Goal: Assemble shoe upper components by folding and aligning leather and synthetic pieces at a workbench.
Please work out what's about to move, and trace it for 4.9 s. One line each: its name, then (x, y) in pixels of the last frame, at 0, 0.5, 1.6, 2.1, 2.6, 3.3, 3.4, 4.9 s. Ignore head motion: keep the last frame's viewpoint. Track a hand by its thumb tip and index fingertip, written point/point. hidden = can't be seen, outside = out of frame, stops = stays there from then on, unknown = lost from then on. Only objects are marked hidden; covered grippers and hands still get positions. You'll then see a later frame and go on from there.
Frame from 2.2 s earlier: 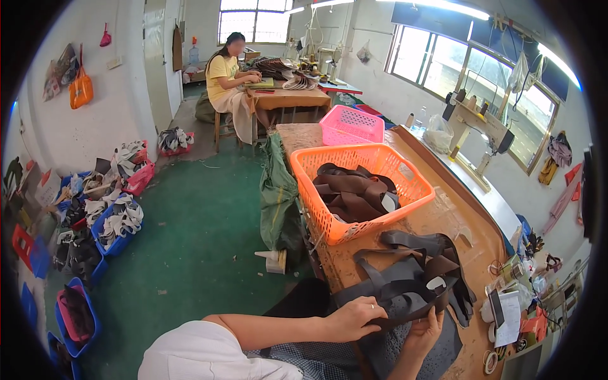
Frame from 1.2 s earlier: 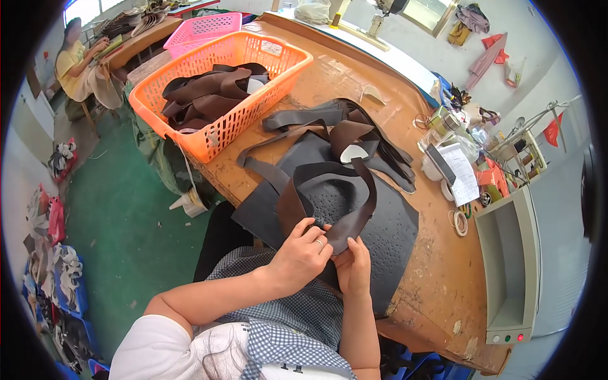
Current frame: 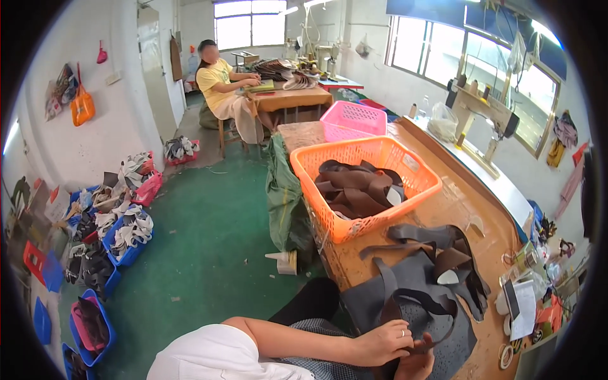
brown leather shoe upper: (418, 337) (414, 339) (408, 340) (406, 338) (409, 331) (416, 326) (417, 325) (409, 329)
dark grey and brown leather strip: (409, 297) (412, 307) (403, 302) (397, 301) (396, 299) (397, 300) (397, 299) (392, 302)
left hand: (405, 354)/(408, 347) (402, 347)/(410, 333) (397, 340)/(406, 324) (393, 336)/(399, 326) (395, 331)/(402, 321) (395, 327)/(401, 318) (397, 326)/(401, 317) (390, 336)/(403, 326)
right hand: (432, 351)/(421, 338) (419, 348)/(421, 335) (420, 347)/(424, 336) (420, 344)/(424, 333) (423, 336)/(426, 327) stops

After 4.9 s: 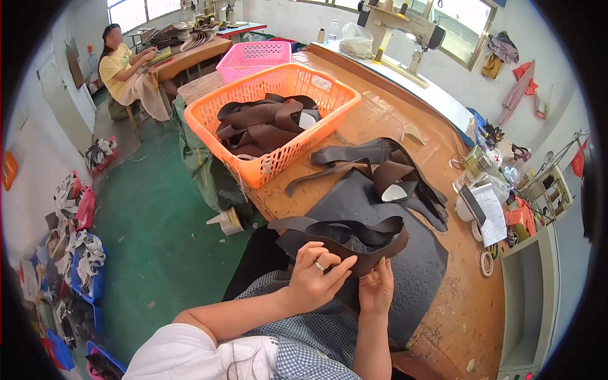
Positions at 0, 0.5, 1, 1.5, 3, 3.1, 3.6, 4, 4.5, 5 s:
brown leather shoe upper: (363, 258) (369, 252) (376, 250) (369, 254) (377, 229) (378, 228) (370, 213) (369, 206) (370, 207) (360, 211)
dark grey and brown leather strip: (333, 234) (341, 228) (360, 230) (346, 230) (335, 214) (334, 213) (321, 203) (313, 196) (320, 194) (336, 190)
left hand: (344, 273)/(353, 259) (346, 266)/(352, 251) (355, 259)/(358, 248) (350, 266)/(351, 257) (353, 257)/(355, 239) (357, 252)/(360, 229) (352, 236)/(355, 210) (348, 229)/(354, 205) (345, 233)/(357, 210) (339, 304)/(354, 299)
right hand: (383, 259)/(381, 247) (382, 254)/(380, 250) (385, 259)/(380, 248) (372, 261)/(371, 252) (378, 224)/(384, 216) (376, 224)/(383, 216) (366, 215)/(373, 206) (363, 209)/(370, 199) (366, 209)/(375, 196) (385, 202)/(394, 191)

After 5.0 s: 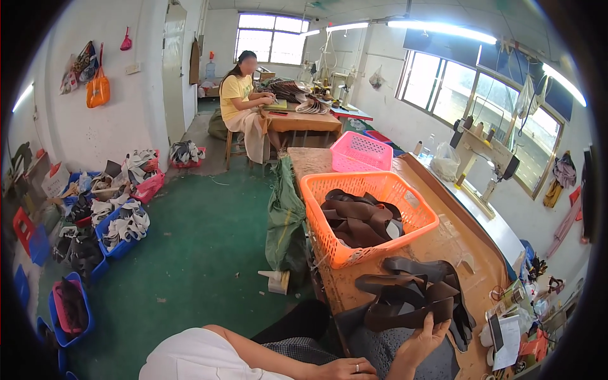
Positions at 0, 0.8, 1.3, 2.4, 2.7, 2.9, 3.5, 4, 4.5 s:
brown leather shoe upper: (410, 315) (410, 320) (410, 321) (412, 363) (395, 359) (387, 369) (373, 365) (364, 362) (366, 358)
dark grey and brown leather strip: (399, 294) (400, 296) (400, 297) (411, 329) (408, 324) (411, 330) (408, 333) (401, 333) (388, 346)
left hand: outside/(377, 379) outside/(375, 379) outside (378, 363)/(383, 359) (371, 367)/(380, 362) (374, 372)/(382, 367) (366, 371)/(382, 354) (362, 373)/(380, 350) outside/(362, 375)
right hand: (432, 313)/(441, 307) (431, 318)/(442, 311) (431, 319)/(442, 312) (420, 372)/(428, 367) (410, 379)/(421, 372) (391, 379)/(396, 373) (381, 371)/(382, 369) (377, 351)/(367, 358) (395, 352)/(393, 354)

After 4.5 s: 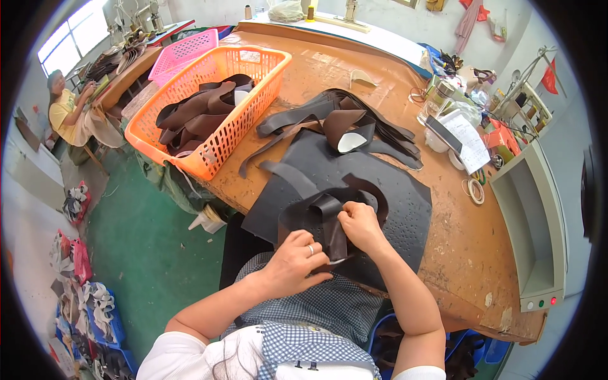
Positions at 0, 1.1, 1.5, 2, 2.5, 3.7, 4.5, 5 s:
brown leather shoe upper: (318, 237) (338, 244) (299, 225) (312, 135) (306, 176) (290, 179) stops
dark grey and brown leather strip: (331, 211) (318, 214) (329, 261) (385, 268) (404, 241) (379, 230) (373, 228) (373, 228)
left hand: (326, 277)/(323, 265) (321, 252)/(325, 247) (280, 182)/(293, 186) (330, 155)/(329, 145) (302, 204)/(305, 190) (323, 226)/(326, 220) (172, 249)/(171, 251) (243, 252)/(235, 254)
right hand: (342, 213)/(344, 215) (323, 248)/(335, 220) (329, 279)/(322, 279) (394, 304)/(387, 289) (432, 237)/(420, 227) (389, 239)/(384, 235) (391, 239)/(391, 234) (388, 231)/(392, 226)

